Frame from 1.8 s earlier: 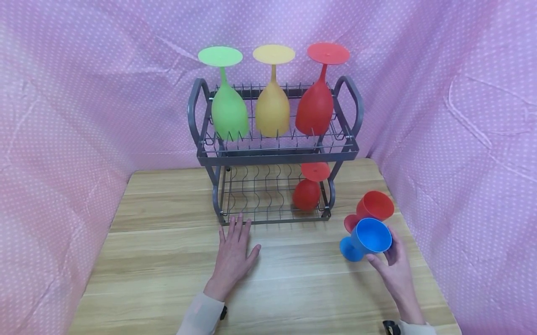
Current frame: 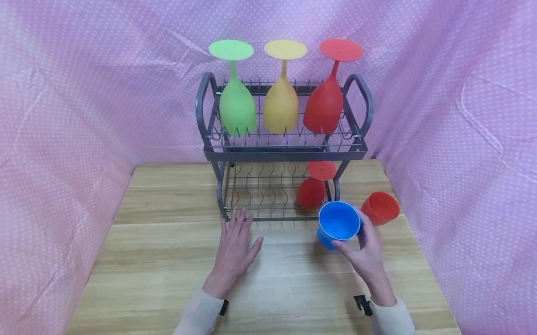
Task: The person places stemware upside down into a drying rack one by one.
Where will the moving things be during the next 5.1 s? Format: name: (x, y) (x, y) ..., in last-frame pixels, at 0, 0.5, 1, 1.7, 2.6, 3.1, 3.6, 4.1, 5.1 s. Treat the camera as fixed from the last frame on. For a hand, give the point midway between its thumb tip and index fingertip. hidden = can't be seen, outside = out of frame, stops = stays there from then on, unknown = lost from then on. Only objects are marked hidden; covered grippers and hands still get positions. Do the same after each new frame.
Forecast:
blue plastic wine glass: (337, 226) (317, 225) (298, 226) (288, 229) (286, 230) (282, 229) (280, 228) (277, 225) (276, 216)
left hand: (254, 229) (252, 224) (253, 222) (260, 229) (267, 232) (259, 230) (252, 230) (246, 229) (243, 223)
right hand: (343, 226) (319, 225) (295, 230) (271, 238) (266, 242) (277, 237) (301, 224) (316, 216) (304, 217)

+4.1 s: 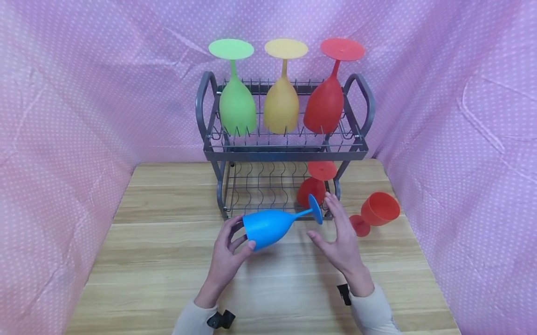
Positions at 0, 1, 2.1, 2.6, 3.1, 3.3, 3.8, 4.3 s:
blue plastic wine glass: (277, 225) (276, 216) (279, 215) (281, 215) (289, 201) (290, 198) (290, 192) (286, 189)
right hand: (316, 216) (304, 218) (286, 216) (288, 215) (293, 203) (293, 200) (292, 193) (287, 190)

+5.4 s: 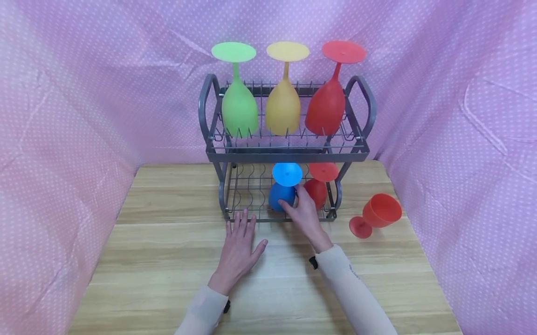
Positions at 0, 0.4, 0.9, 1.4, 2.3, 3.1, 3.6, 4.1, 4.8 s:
right hand: (283, 193) (283, 192) (288, 198) (307, 203) (364, 203) (400, 206) (396, 210) (388, 215) (386, 217)

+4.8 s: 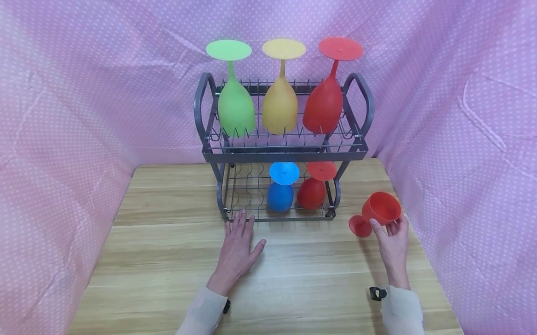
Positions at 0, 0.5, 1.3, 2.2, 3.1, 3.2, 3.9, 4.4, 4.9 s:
red plastic wine glass: (377, 211) (379, 211) (379, 210) (344, 215) (303, 222) (301, 223) (292, 230) stops
right hand: (385, 215) (388, 215) (386, 214) (346, 219) (306, 230) (303, 232) (283, 240) (277, 244) (276, 245)

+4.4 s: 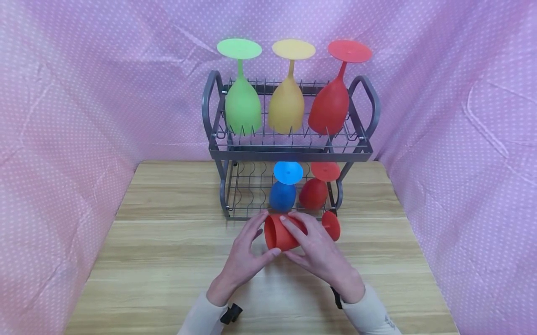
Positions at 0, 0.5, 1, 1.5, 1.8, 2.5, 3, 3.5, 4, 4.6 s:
red plastic wine glass: (294, 231) (294, 231) (290, 230) (287, 228) (285, 227) (278, 221) (279, 219) (278, 219) (276, 217) (273, 210)
left hand: (273, 233) (272, 234) (266, 231) (260, 229) (256, 227) (246, 221) (247, 219) (247, 219) (245, 219) (241, 220)
right hand: (280, 242) (279, 244) (287, 240) (312, 225) (321, 221) (319, 218) (303, 218) (290, 219) (282, 217) (278, 209)

